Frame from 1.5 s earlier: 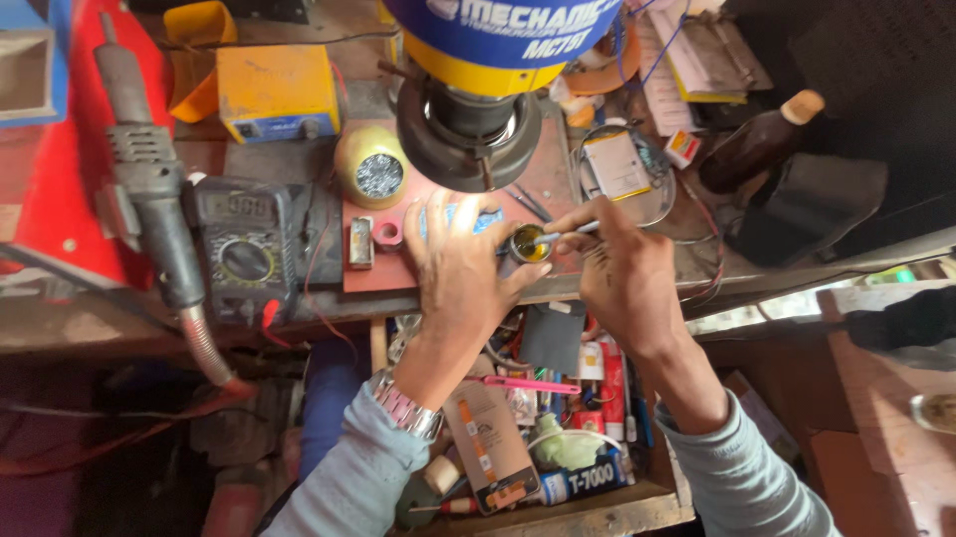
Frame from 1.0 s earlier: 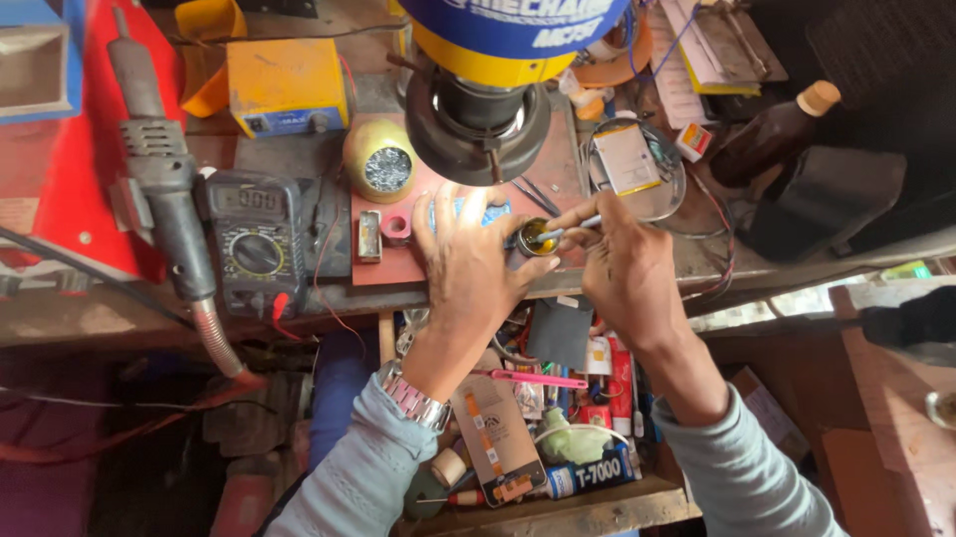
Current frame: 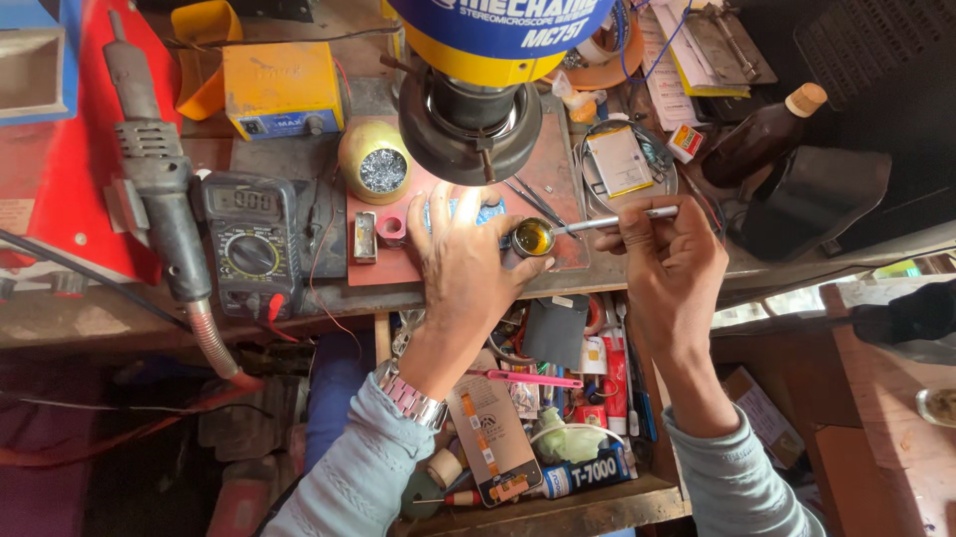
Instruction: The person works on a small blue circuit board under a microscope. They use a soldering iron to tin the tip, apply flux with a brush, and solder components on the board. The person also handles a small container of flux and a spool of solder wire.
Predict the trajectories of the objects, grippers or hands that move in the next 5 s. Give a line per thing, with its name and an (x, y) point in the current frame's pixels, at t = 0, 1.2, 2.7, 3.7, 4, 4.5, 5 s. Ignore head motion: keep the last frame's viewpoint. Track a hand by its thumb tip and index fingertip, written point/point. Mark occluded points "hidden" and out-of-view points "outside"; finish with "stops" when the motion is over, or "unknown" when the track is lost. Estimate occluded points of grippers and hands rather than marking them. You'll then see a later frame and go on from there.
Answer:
small blue circuit board: (466, 212) (474, 237) (469, 268) (485, 250) (487, 247) (476, 229) (475, 231)
thin silver flux applicator: (612, 221) (626, 296) (592, 301) (556, 287) (556, 294) (535, 290) (539, 289)
small round flux tin: (532, 239) (548, 223) stops
left hand: (549, 265)/(524, 224) (473, 283)/(448, 193) (454, 277)/(468, 266) (494, 229)/(493, 214) (493, 219)/(496, 206) (473, 240)/(477, 224) (472, 241)/(476, 228)
right hand: (626, 209)/(629, 218) (643, 302)/(634, 299) (600, 317)/(592, 302) (564, 303)/(565, 285) (555, 301)/(555, 285) (541, 300)/(541, 286) (540, 298)/(541, 282)

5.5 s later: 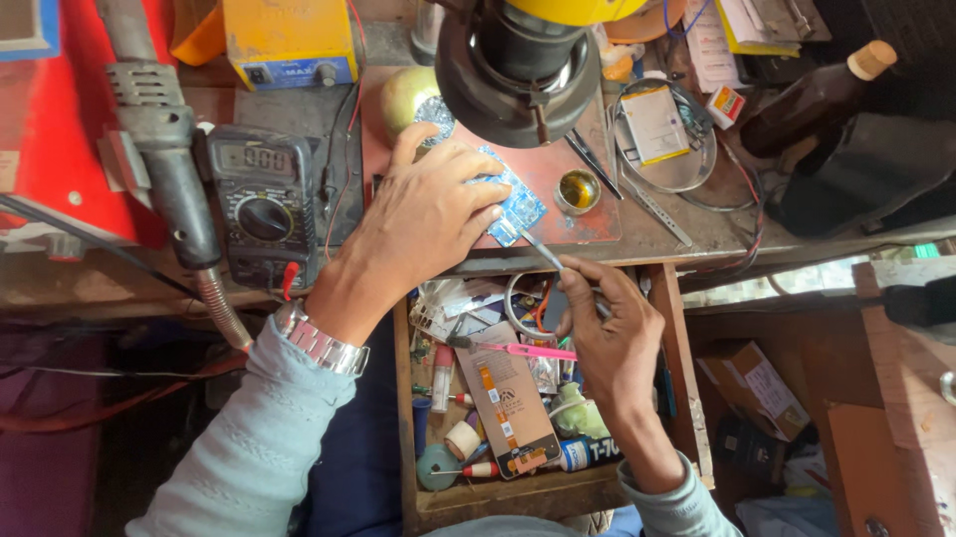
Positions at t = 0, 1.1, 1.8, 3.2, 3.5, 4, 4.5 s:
small blue circuit board: (502, 198) (505, 198) (506, 197) (503, 193) (505, 195) (480, 212) (480, 212)
thin silver flux applicator: (562, 267) (565, 263) (563, 261) (645, 255) (722, 234) (687, 262) (687, 262)
left hand: (500, 209)/(505, 196) (499, 209)/(504, 195) (499, 209)/(505, 195) (495, 210)/(501, 195) (498, 202)/(512, 185) (348, 342)/(351, 320) (313, 399)/(328, 379)
right hand: (569, 274)/(569, 256) (568, 282)/(568, 256) (566, 281)/(566, 253) (625, 260)/(630, 239) (690, 232)/(699, 216) (671, 258)/(679, 257) (336, 316)/(293, 269)

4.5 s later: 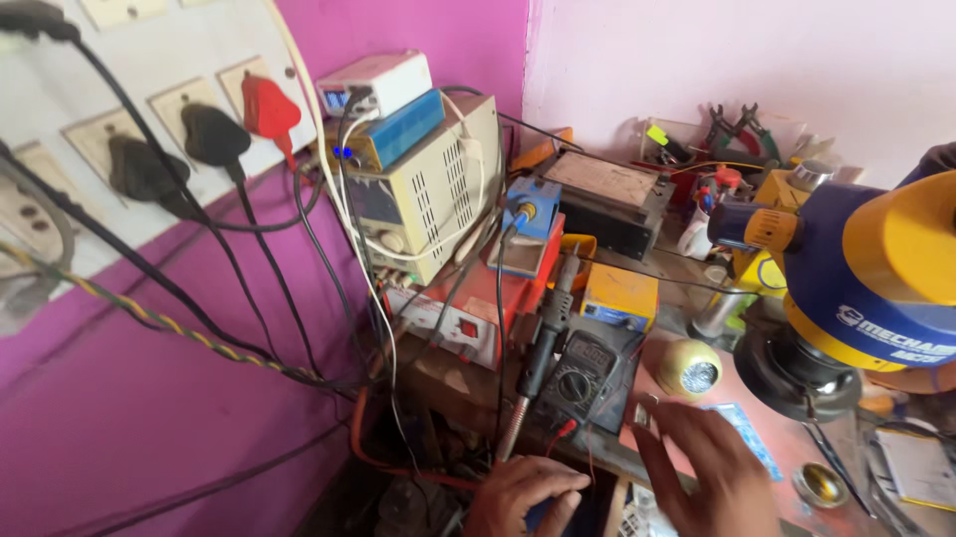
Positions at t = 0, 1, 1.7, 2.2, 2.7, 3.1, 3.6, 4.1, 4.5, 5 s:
small blue circuit board: (742, 439) (742, 439) (742, 439) (742, 439) (742, 439) (739, 403) (727, 397) (727, 390) stops
blue and yellow soldering iron: (521, 216) (677, 428) (936, 493) (939, 496) outside outside (886, 534) (867, 487) (849, 476) (845, 473)
left hand: (574, 489)/(581, 482) (512, 479)/(510, 471) (661, 484)/(666, 460) (645, 479)/(644, 458) (685, 462)/(686, 430) (722, 435)/(722, 402) (715, 421)/(706, 394) (711, 423)/(706, 388) stops
right hand: (641, 431)/(643, 390) (689, 479)/(721, 449) outside outside outside outside outside/(881, 517) (861, 486)/(854, 478) (834, 470)/(834, 466) (828, 467)/(830, 463)

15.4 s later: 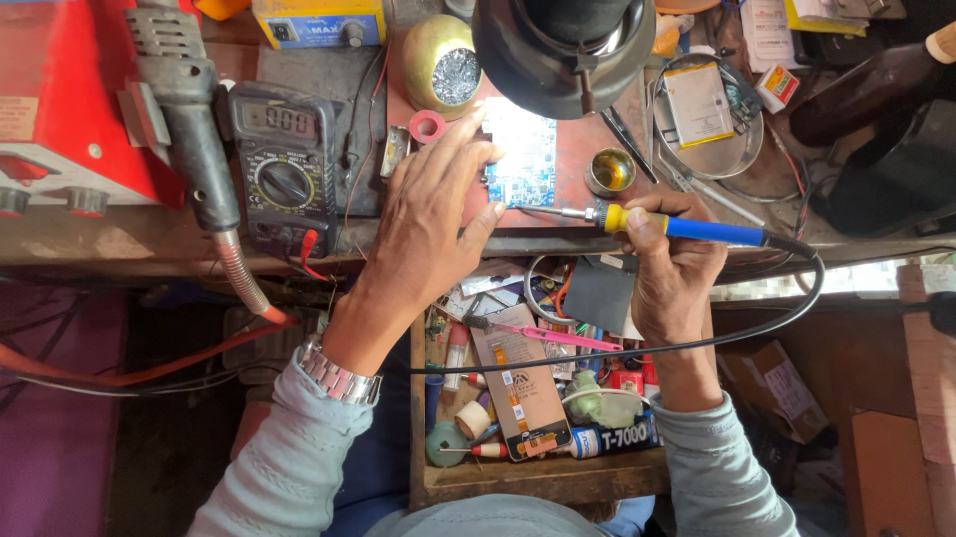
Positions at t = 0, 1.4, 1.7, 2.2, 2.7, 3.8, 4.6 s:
small blue circuit board: (520, 152) (518, 153) (518, 154) (520, 152) (517, 153) (519, 153) (489, 169)
blue and yellow soldering iron: (650, 224) (646, 224) (647, 225) (656, 223) (650, 224) (657, 225) (676, 234)
left hand: (497, 211)/(493, 154) (496, 211)/(492, 155) (496, 211)/(491, 156) (494, 210)/(491, 157) (495, 211)/(490, 155) (496, 211)/(491, 156) (341, 182)/(325, 134)
right hand: (635, 215)/(634, 209) (631, 216)/(631, 207) (632, 217)/(633, 210) (641, 216)/(642, 208) (637, 216)/(636, 208) (646, 219)/(645, 210) (666, 223)/(665, 229)

